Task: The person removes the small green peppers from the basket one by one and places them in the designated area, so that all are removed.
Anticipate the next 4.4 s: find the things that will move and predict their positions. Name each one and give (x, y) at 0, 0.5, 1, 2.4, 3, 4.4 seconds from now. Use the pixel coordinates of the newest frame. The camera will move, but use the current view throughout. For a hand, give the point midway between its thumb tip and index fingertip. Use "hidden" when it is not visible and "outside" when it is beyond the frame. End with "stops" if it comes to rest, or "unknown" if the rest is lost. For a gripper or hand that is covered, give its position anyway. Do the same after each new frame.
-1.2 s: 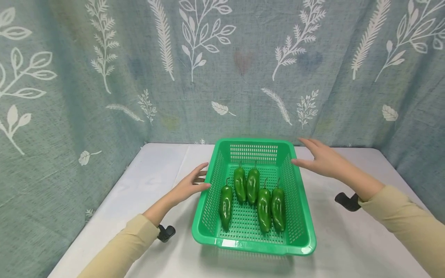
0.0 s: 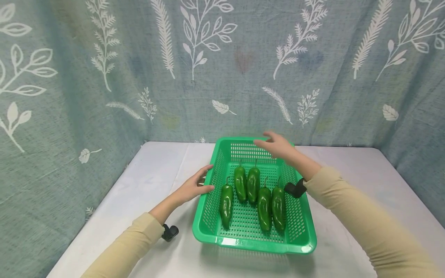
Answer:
green pepper: (253, 184) (253, 184) (253, 184) (253, 185) (249, 178) (276, 156)
right hand: (250, 137) (243, 147) (243, 158) (244, 172) (241, 163) (266, 140)

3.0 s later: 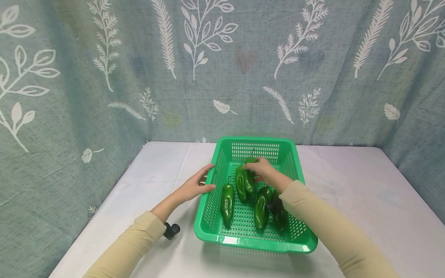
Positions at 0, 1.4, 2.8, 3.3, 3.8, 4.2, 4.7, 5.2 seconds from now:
green pepper: (250, 177) (276, 155) (316, 165) (319, 174) stops
right hand: (242, 162) (267, 139) (307, 151) (308, 161) (308, 166) (311, 164) (312, 147) (297, 127)

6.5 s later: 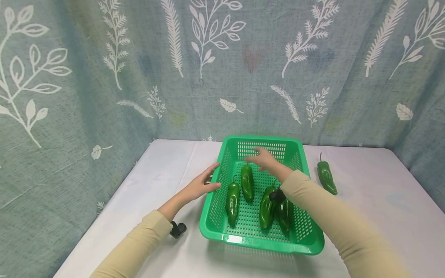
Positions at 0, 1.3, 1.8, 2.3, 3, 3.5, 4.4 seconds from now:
green pepper: (248, 182) (246, 184) (246, 182) (251, 172) (257, 161) (279, 152) (315, 153)
right hand: (241, 153) (236, 173) (236, 172) (241, 162) (248, 151) (269, 140) (306, 142)

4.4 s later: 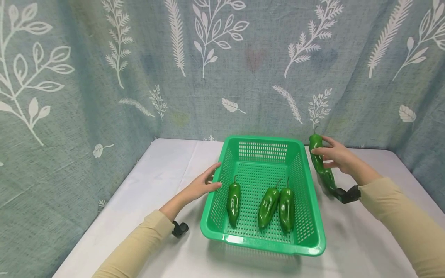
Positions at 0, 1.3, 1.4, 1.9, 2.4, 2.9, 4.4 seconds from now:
green pepper: (317, 154) (339, 175) stops
right hand: (308, 143) (331, 166) (331, 167) (331, 171) (333, 171) (334, 163) (273, 141)

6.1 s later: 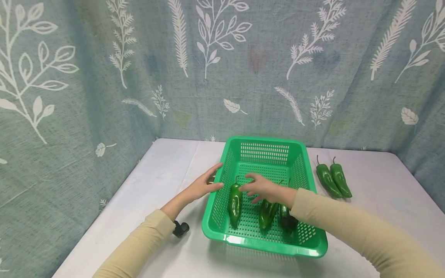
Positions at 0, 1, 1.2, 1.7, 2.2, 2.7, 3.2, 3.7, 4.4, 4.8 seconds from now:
green pepper: (235, 204) (233, 206) (233, 207) (232, 207) (235, 201) (240, 183) (245, 176) (261, 164) (290, 155) (308, 150)
right hand: (234, 182) (227, 191) (226, 192) (225, 192) (228, 186) (235, 169) (242, 161) (260, 149) (287, 140) (304, 135)

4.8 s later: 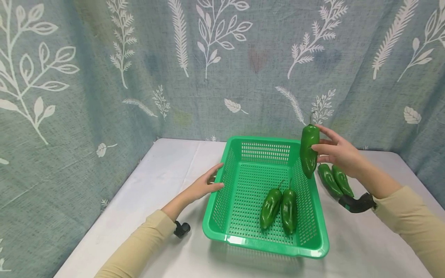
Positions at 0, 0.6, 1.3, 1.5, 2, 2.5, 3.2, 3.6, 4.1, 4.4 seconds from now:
green pepper: (309, 150) (336, 148) (351, 159) (353, 164) (353, 172) (354, 176) (355, 181) stops
right hand: (305, 135) (333, 134) (343, 147) (345, 152) (346, 161) unknown

